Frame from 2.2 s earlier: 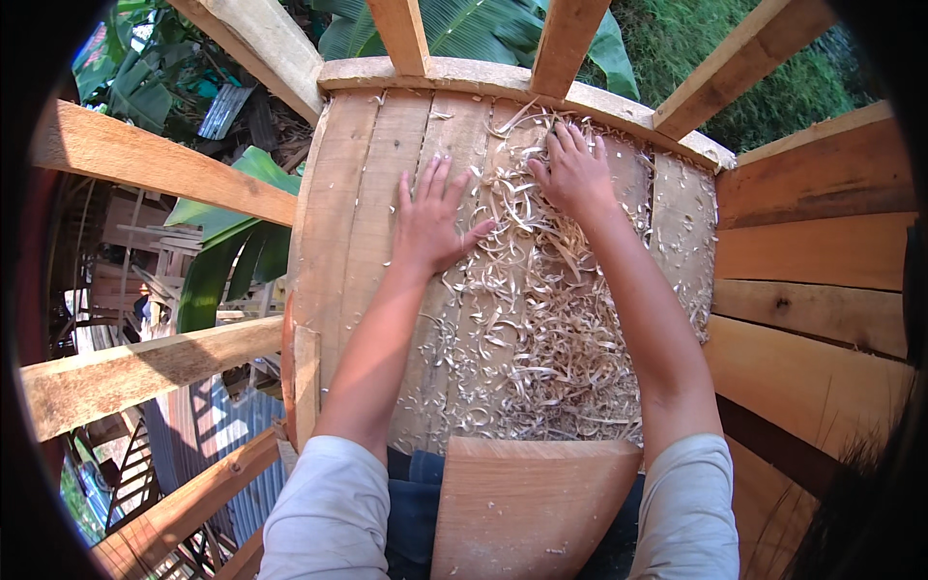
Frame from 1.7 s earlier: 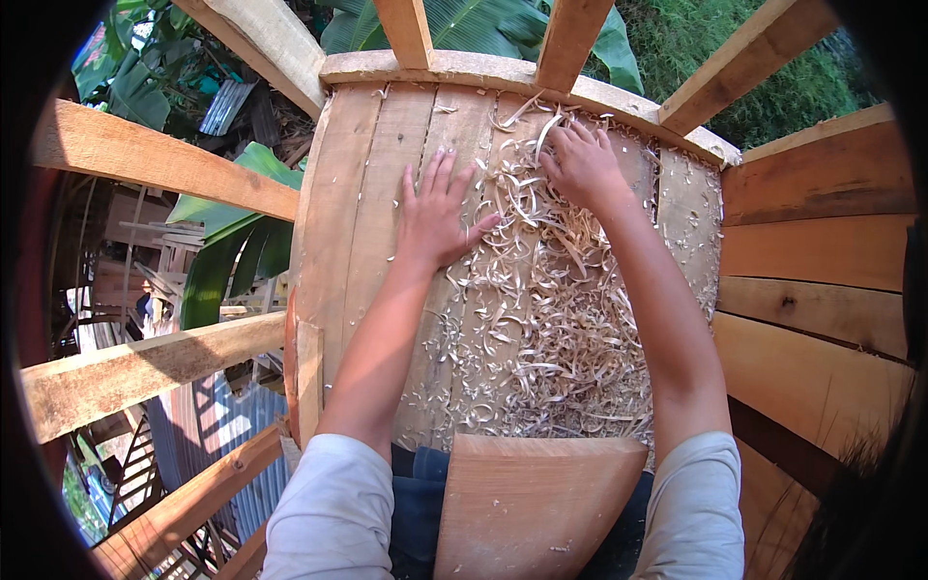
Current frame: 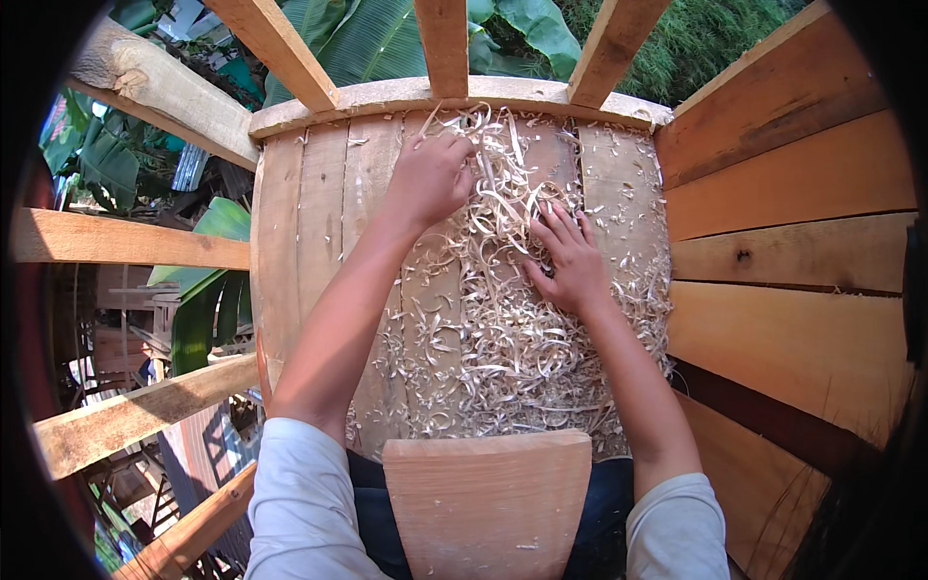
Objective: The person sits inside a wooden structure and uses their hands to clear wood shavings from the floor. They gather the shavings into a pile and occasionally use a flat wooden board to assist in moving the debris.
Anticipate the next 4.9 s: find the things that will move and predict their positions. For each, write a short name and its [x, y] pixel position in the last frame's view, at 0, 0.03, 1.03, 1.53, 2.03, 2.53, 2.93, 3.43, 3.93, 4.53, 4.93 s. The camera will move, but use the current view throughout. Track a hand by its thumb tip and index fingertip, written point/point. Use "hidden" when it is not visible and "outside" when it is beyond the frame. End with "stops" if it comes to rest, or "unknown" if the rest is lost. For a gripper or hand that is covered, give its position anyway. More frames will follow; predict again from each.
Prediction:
pile of curly wood shavings: [515, 283] [518, 282] [514, 285] [517, 284] [513, 284] [513, 286] [515, 287] [515, 286] [516, 277] [522, 275] [547, 236]
left hand: [465, 179]/[467, 152] [465, 180]/[466, 152] [474, 169]/[471, 133] [473, 150]/[469, 116] [466, 158]/[460, 142] [471, 162]/[467, 135] [496, 185]/[491, 152] [451, 226]/[447, 182] [406, 249]/[394, 209] [408, 242]/[397, 204] [408, 242]/[397, 204]

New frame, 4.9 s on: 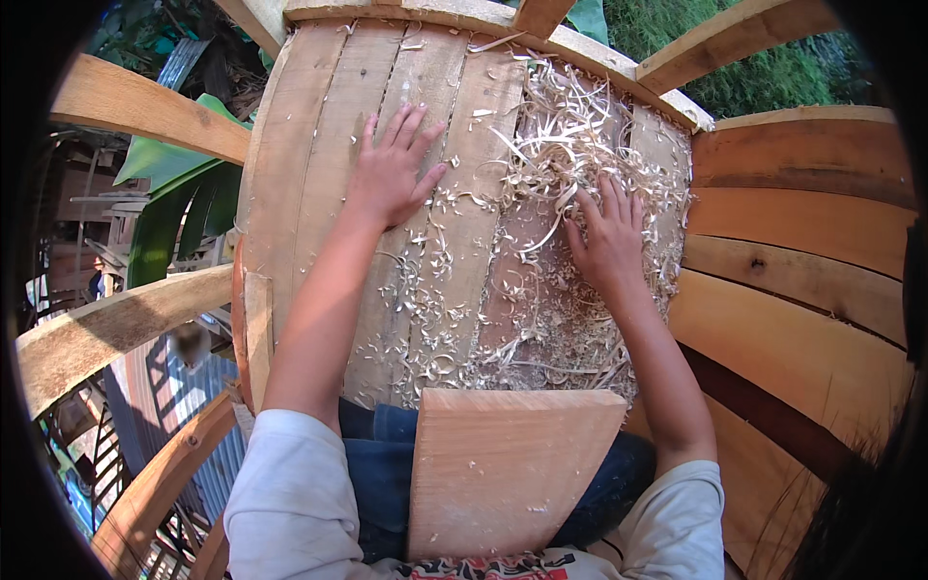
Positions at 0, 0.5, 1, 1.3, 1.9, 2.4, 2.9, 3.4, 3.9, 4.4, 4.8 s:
pile of curly wood shavings: [587, 196] [600, 182] [630, 183] stops
right hand: [561, 231]/[570, 200] [556, 263]/[553, 238] [551, 131]/[556, 107] [514, 133]/[515, 130] [557, 102]/[544, 73] [557, 96]/[553, 68] [540, 93]/[538, 63] [555, 91]/[538, 69] [548, 95]/[542, 77] [548, 92]/[544, 66] [551, 104]/[537, 66]

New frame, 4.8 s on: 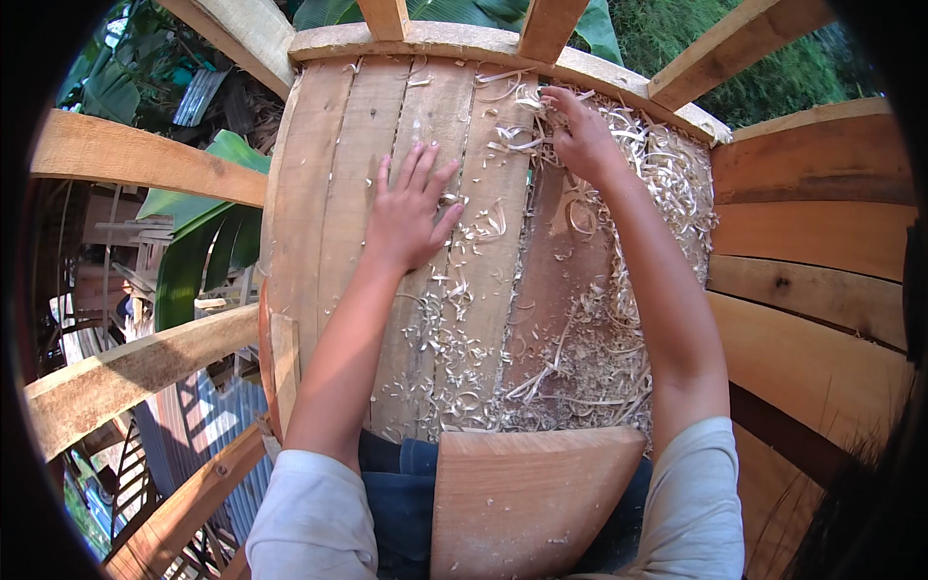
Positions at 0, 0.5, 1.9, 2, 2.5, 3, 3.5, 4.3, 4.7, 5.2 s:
right hand: [565, 129]/[548, 90] [562, 102]/[557, 55] [555, 128]/[542, 95] [561, 124]/[552, 91] [556, 129]/[543, 91] [562, 122]/[558, 81] [548, 130]/[551, 117] [546, 126]/[536, 109] [558, 130]/[548, 120] [560, 133]/[542, 105]

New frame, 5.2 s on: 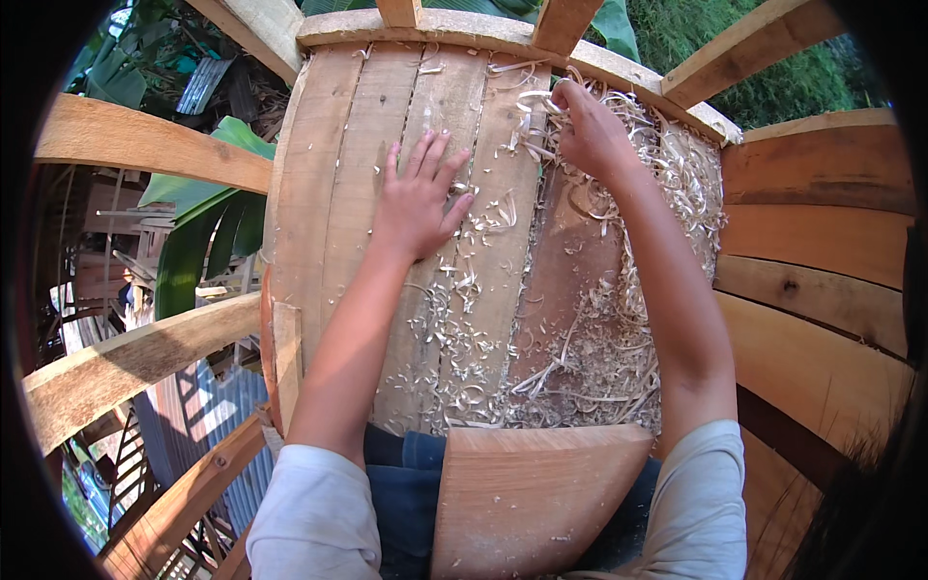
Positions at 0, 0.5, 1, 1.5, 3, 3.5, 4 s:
right hand: [575, 127]/[558, 98] [583, 137]/[561, 111] [581, 155]/[555, 108] [581, 119]/[559, 64] [529, 150]/[540, 102] [573, 277]/[587, 223] [562, 264]/[580, 212]

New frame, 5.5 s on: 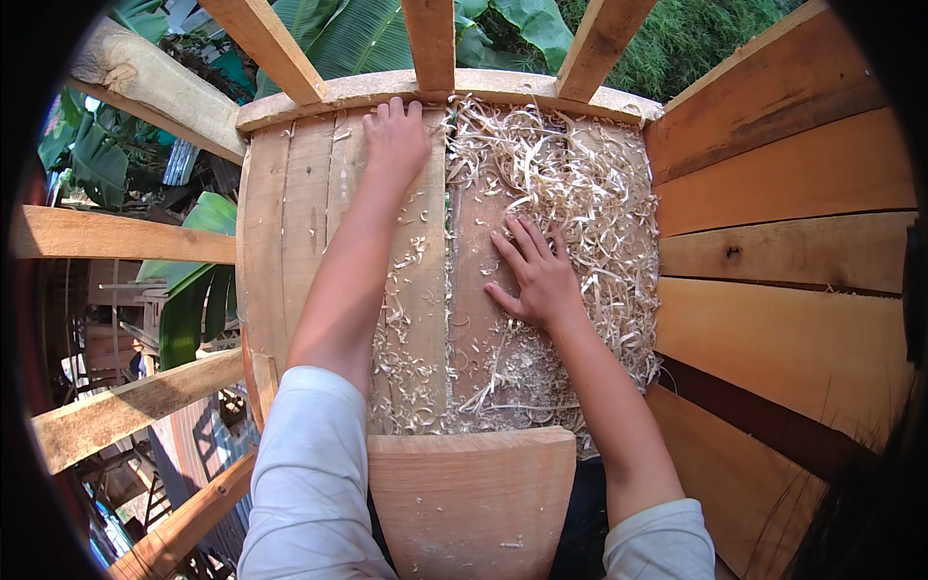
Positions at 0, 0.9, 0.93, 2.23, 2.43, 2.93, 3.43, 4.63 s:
left hand: [414, 125]/[410, 108] [417, 138]/[429, 109] [422, 141]/[437, 113] [410, 408]/[413, 339] [442, 355]/[449, 299] [445, 252]/[430, 194] [484, 209]/[464, 163] [464, 155]/[451, 129]

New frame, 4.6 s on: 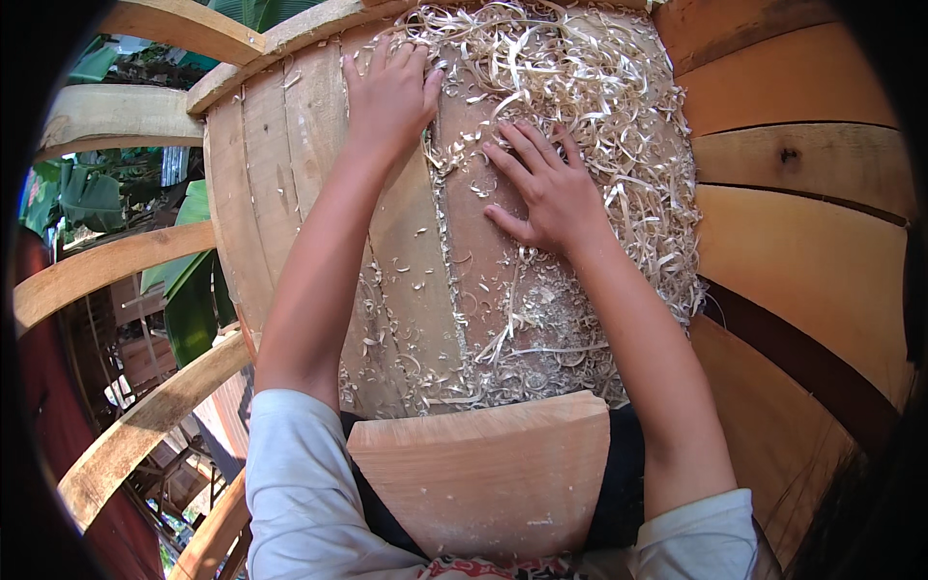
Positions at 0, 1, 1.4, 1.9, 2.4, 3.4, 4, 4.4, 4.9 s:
pile of curly wood shavings: [602, 123] [603, 125] [609, 127] [590, 103] [577, 92] [587, 91] [594, 168] [600, 170] [607, 141]
left hand: [440, 68]/[421, 43] [441, 65]/[414, 43] [416, 58]/[416, 37] [432, 51]/[424, 34] [410, 56]/[403, 31] [394, 54]/[382, 35] [395, 50]/[385, 43] [400, 55]/[393, 50] [401, 56]/[395, 49]

